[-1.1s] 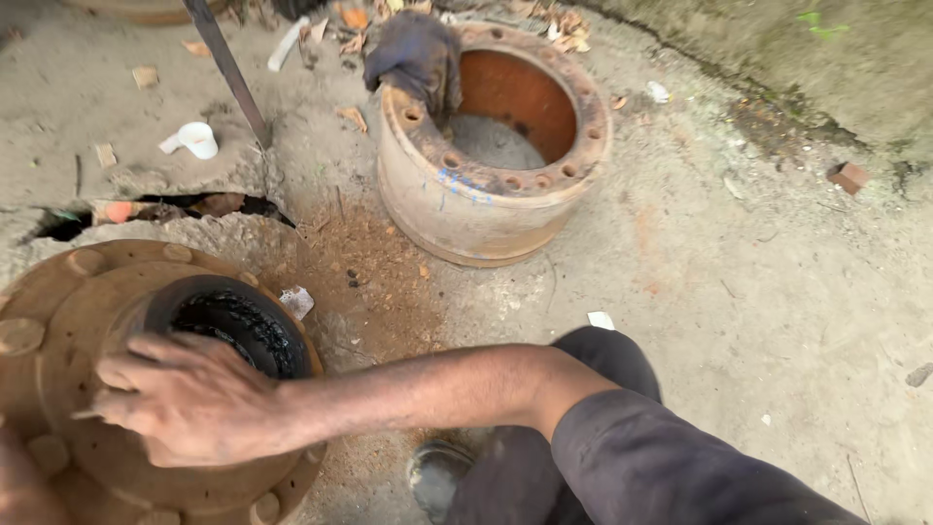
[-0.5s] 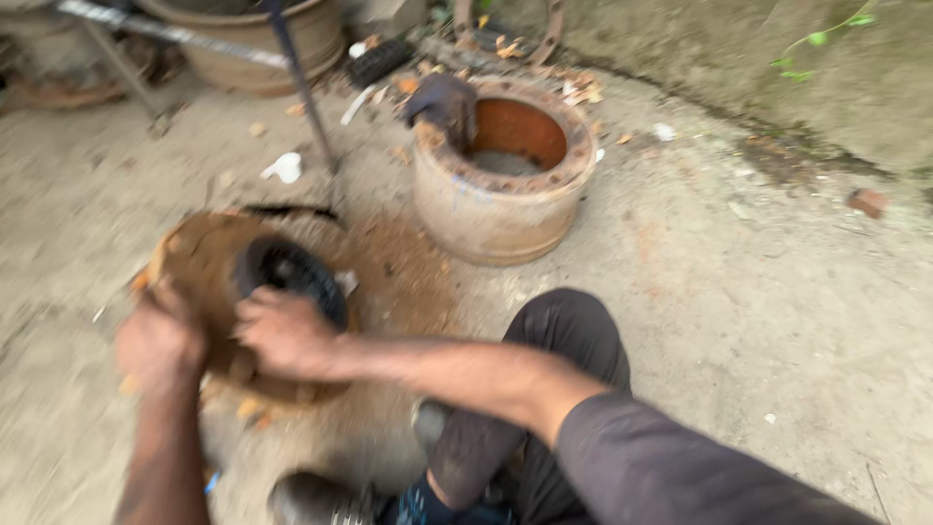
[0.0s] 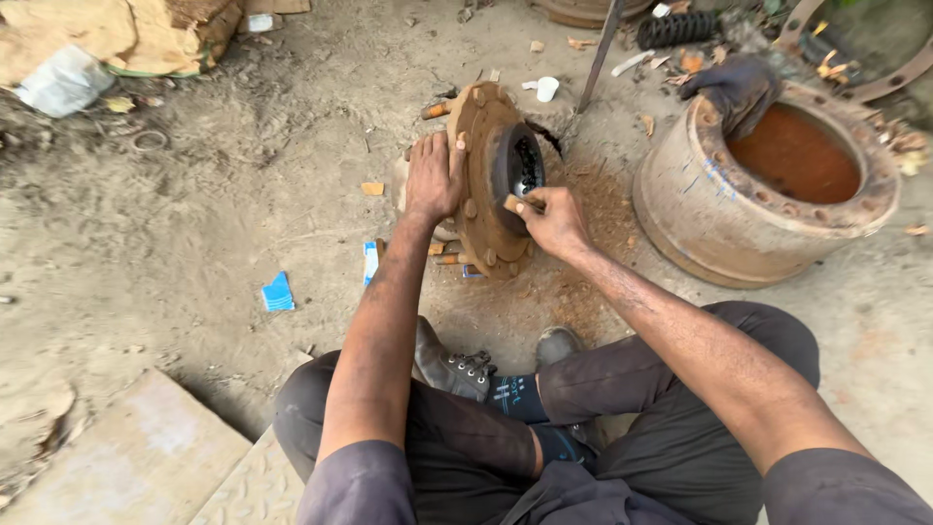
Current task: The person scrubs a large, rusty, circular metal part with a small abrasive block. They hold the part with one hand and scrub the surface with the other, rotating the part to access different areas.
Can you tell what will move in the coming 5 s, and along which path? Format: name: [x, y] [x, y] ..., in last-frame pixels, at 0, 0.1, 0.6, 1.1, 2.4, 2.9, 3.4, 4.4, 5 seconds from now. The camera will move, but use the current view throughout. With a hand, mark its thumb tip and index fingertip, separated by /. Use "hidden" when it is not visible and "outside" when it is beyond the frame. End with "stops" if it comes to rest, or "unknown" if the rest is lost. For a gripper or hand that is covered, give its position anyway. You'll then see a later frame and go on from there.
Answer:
rusty wheel hub with studs: [481, 181] [480, 183] [454, 172] [446, 154] hidden [461, 135] [458, 157] [479, 157] [480, 157]
small brown abrasive block: [516, 204] [506, 193] [486, 198] hidden [475, 80] [451, 135] [442, 187] hidden [489, 226]
left hand: [461, 145]/[449, 145] [462, 145]/[449, 146] [444, 134]/[437, 131] [420, 126]/[415, 135] unknown
right hand: [517, 207]/[522, 202] [510, 197]/[511, 188] [491, 201]/[488, 190] [458, 117]/[458, 115] [470, 115]/[478, 86] [459, 171]/[457, 139] [452, 213]/[445, 189] [481, 220]/[479, 204] [490, 231]/[489, 221]

